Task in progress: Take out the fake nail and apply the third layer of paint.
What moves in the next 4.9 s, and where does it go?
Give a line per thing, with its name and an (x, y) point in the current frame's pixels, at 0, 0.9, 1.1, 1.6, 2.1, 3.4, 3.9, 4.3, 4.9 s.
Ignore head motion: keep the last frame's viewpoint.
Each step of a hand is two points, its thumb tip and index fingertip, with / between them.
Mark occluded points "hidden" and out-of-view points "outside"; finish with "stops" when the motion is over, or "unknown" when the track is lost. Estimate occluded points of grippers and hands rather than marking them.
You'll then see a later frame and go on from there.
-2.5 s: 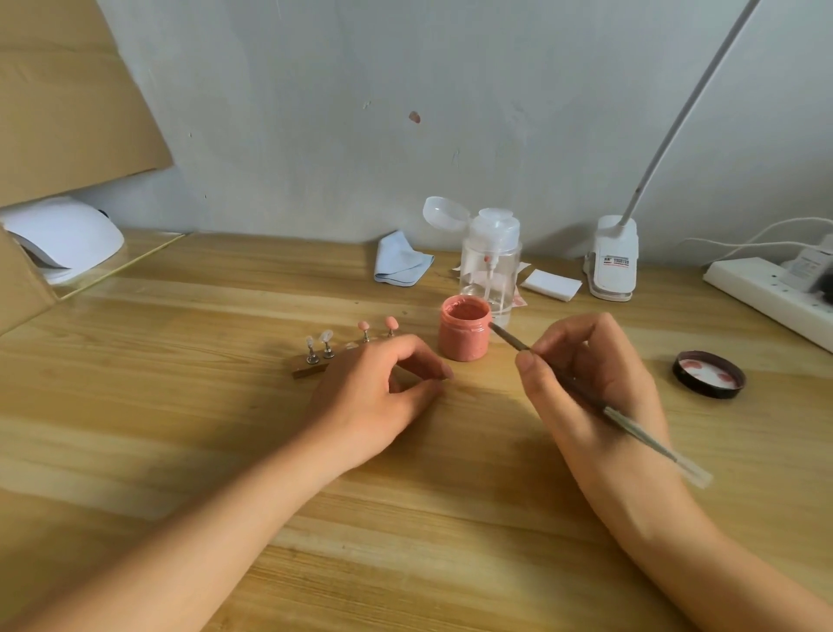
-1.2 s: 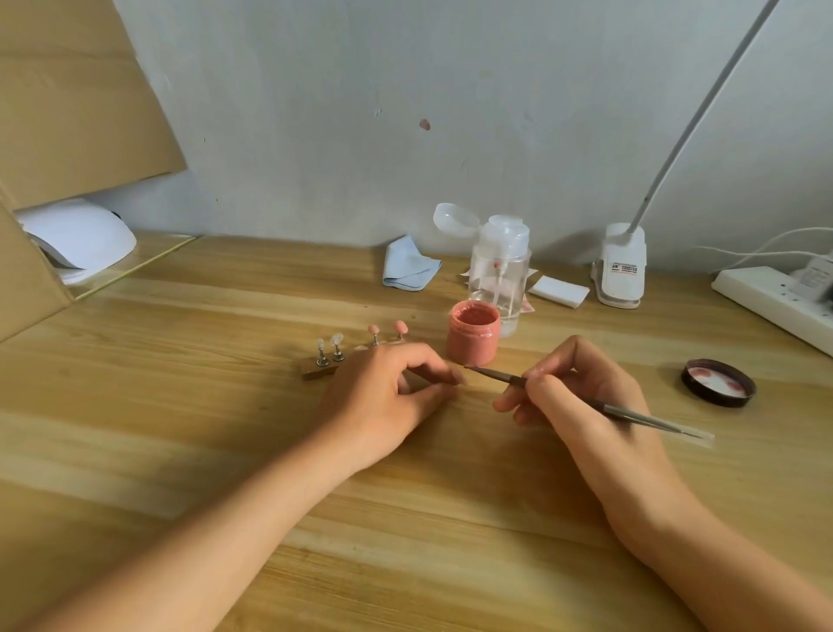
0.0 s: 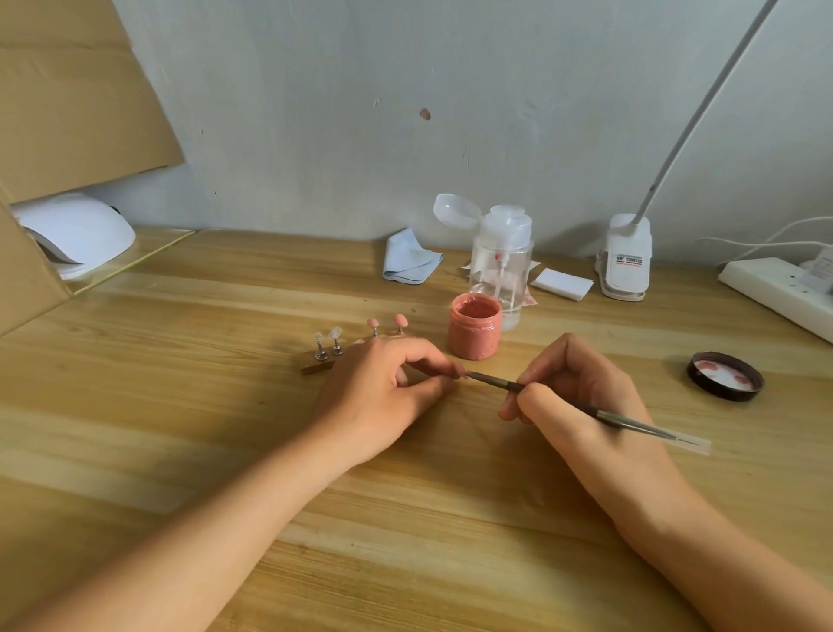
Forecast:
right hand: (506, 391)/(515, 389) (524, 398)/(523, 395) (512, 391)/(521, 392) (520, 396)/(520, 394) (522, 386)/(523, 386) (511, 396)/(520, 395) (512, 392)/(527, 391) stops

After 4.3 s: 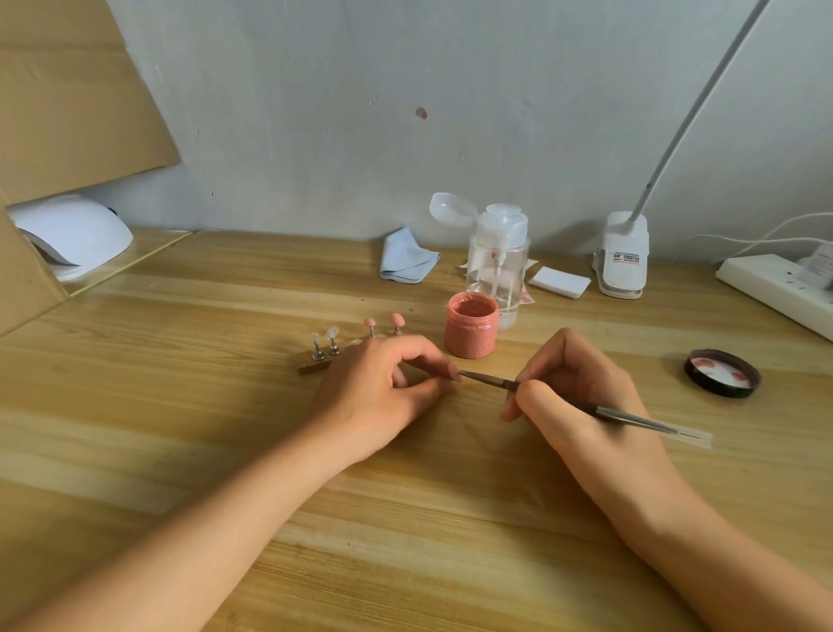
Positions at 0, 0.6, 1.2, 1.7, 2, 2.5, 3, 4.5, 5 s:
thin nail art brush: (586, 408) (580, 404) (590, 409) (596, 405) (585, 412) (619, 400) (606, 399) (563, 417) (548, 424)
wooden nail display stand: (342, 356) (342, 356) (342, 356) (342, 356) (342, 356) (342, 356) (342, 356) (392, 358) (427, 375)
fake nail on metal holder: (454, 374) (454, 373) (453, 373) (454, 374) (455, 373) (435, 355) (354, 323) (393, 359) (433, 371)
fake nail on metal holder: (333, 339) (333, 339) (333, 339) (333, 339) (333, 339) (333, 339) hidden (368, 363) (407, 376)
left hand: (454, 379)/(458, 379) (455, 382)/(456, 380) (453, 380)/(456, 380) (454, 380)/(456, 382) (455, 379)/(461, 371) (438, 367)/(442, 361) (353, 324)/(358, 319) (381, 378)/(394, 357) (422, 388)/(434, 372)
right hand: (509, 387)/(520, 391) (511, 387)/(516, 391) (513, 392)/(521, 395) (526, 392)/(524, 393) (509, 393)/(523, 391) (552, 372)/(543, 372) (545, 377)/(536, 379) (509, 392)/(506, 367) (502, 410)/(519, 402)

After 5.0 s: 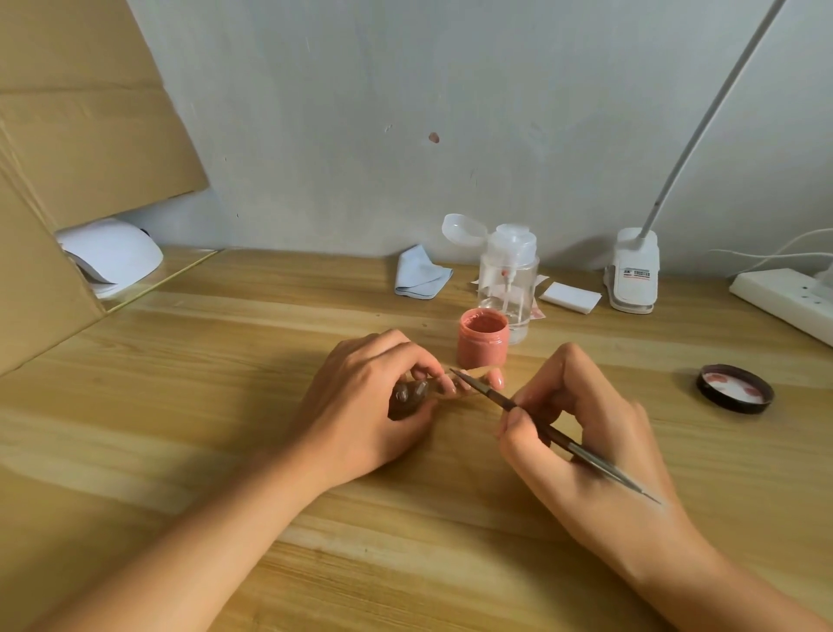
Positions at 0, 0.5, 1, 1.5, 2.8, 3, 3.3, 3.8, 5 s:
thin nail art brush: (556, 437) (559, 434) (564, 435) (574, 421) (562, 376) (564, 377) (576, 382) (571, 383) (570, 373)
wooden nail display stand: (440, 388) (440, 390) (440, 390) (427, 387) (358, 373) stops
fake nail on metal holder: (445, 384) (446, 385) (446, 386) (429, 376) (361, 356) stops
fake nail on metal holder: (420, 390) (421, 389) (422, 390) (407, 380) (331, 344) (429, 365) (482, 408) (481, 407) (479, 396)
left hand: (435, 401)/(447, 386) (435, 401)/(446, 384) (435, 402)/(449, 385) (422, 398)/(431, 381) (332, 347)/(324, 342) (437, 373)/(418, 366) (490, 418)/(482, 410) (484, 416)/(488, 411) (482, 405)/(482, 405)
right hand: (511, 423)/(528, 416) (502, 416)/(529, 415) (507, 419)/(526, 414) (529, 394)/(543, 389) (540, 368)/(535, 362) (542, 371)/(539, 364) (545, 377)/(544, 365) (533, 371)/(541, 369) (536, 368)/(538, 351)

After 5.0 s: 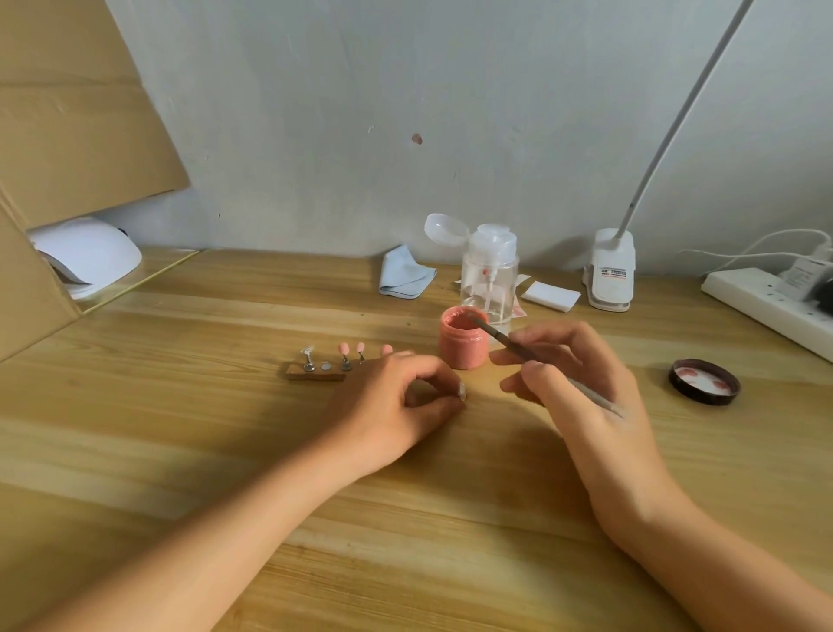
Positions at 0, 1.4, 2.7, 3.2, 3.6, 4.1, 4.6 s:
thin nail art brush: (547, 367) (592, 406) (597, 401) (581, 406) (594, 405) (595, 412) (580, 418)
right hand: (515, 363)/(516, 346) (522, 383)/(514, 377) (506, 387)/(534, 404) (502, 392)/(521, 405) (510, 389)/(530, 401) (511, 385)/(519, 387) (492, 400)/(506, 403)

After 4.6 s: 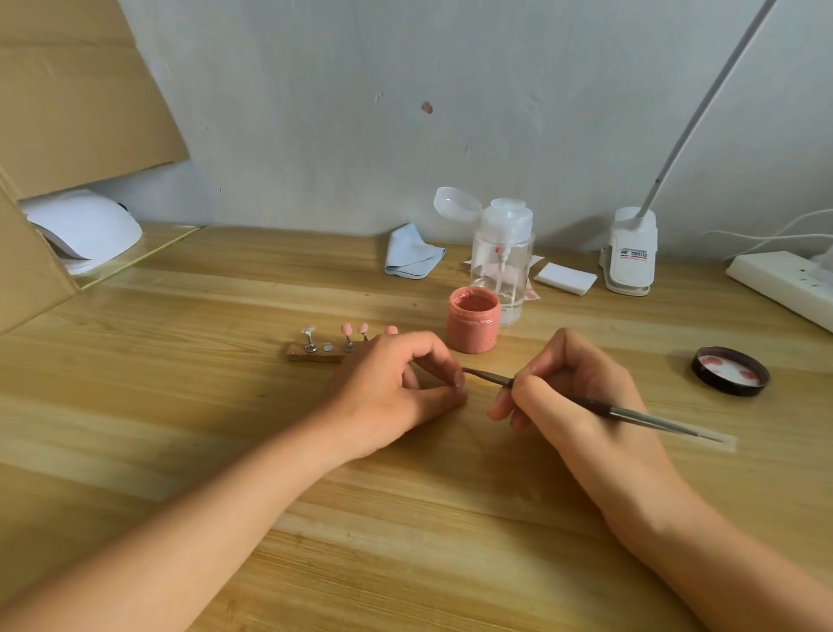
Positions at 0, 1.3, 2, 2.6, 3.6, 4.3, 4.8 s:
thin nail art brush: (600, 408) (605, 413) (600, 415) (609, 412) (616, 394) (606, 395) (605, 413)
left hand: (465, 390)/(457, 382) (466, 382)/(473, 373) (465, 380)/(472, 373) (462, 379)/(468, 372) (464, 382)/(457, 381) stops
right hand: (504, 386)/(519, 390) (511, 394)/(519, 388) (507, 402)/(515, 392) (514, 396)/(524, 395) (519, 370)/(537, 378) (516, 378)/(519, 382) (498, 389)/(514, 390)

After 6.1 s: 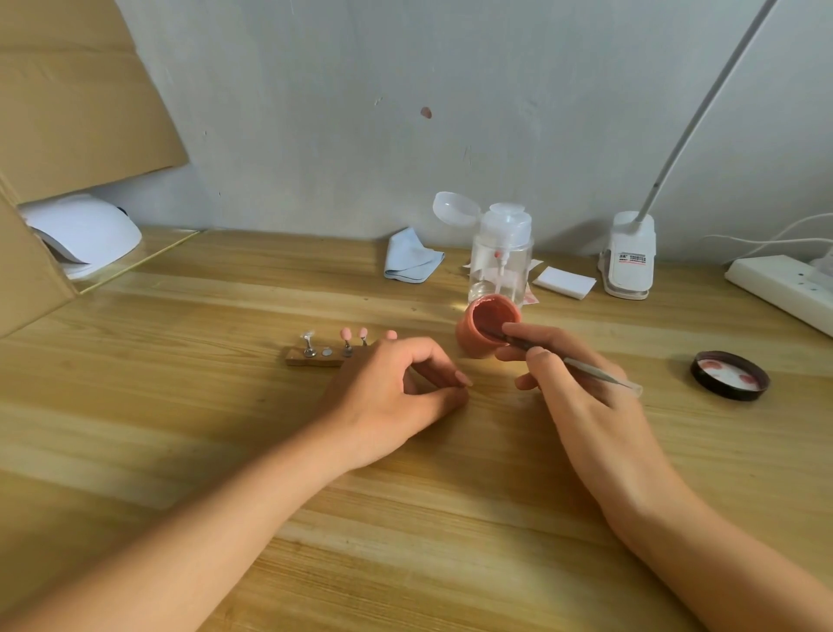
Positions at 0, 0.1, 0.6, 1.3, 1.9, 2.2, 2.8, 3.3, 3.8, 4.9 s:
thin nail art brush: (562, 358) (562, 359) (564, 357) (592, 411) (591, 414) (596, 417) (607, 414) (598, 408) (599, 410) (563, 352)
right hand: (533, 354)/(501, 334) (533, 354)/(502, 332) (534, 347)/(503, 320) (506, 388)/(509, 388) (500, 391)/(504, 385) (494, 397)/(504, 392) (499, 388)/(513, 393) (500, 377)/(514, 383) (507, 385)/(516, 387) (535, 341)/(504, 328)

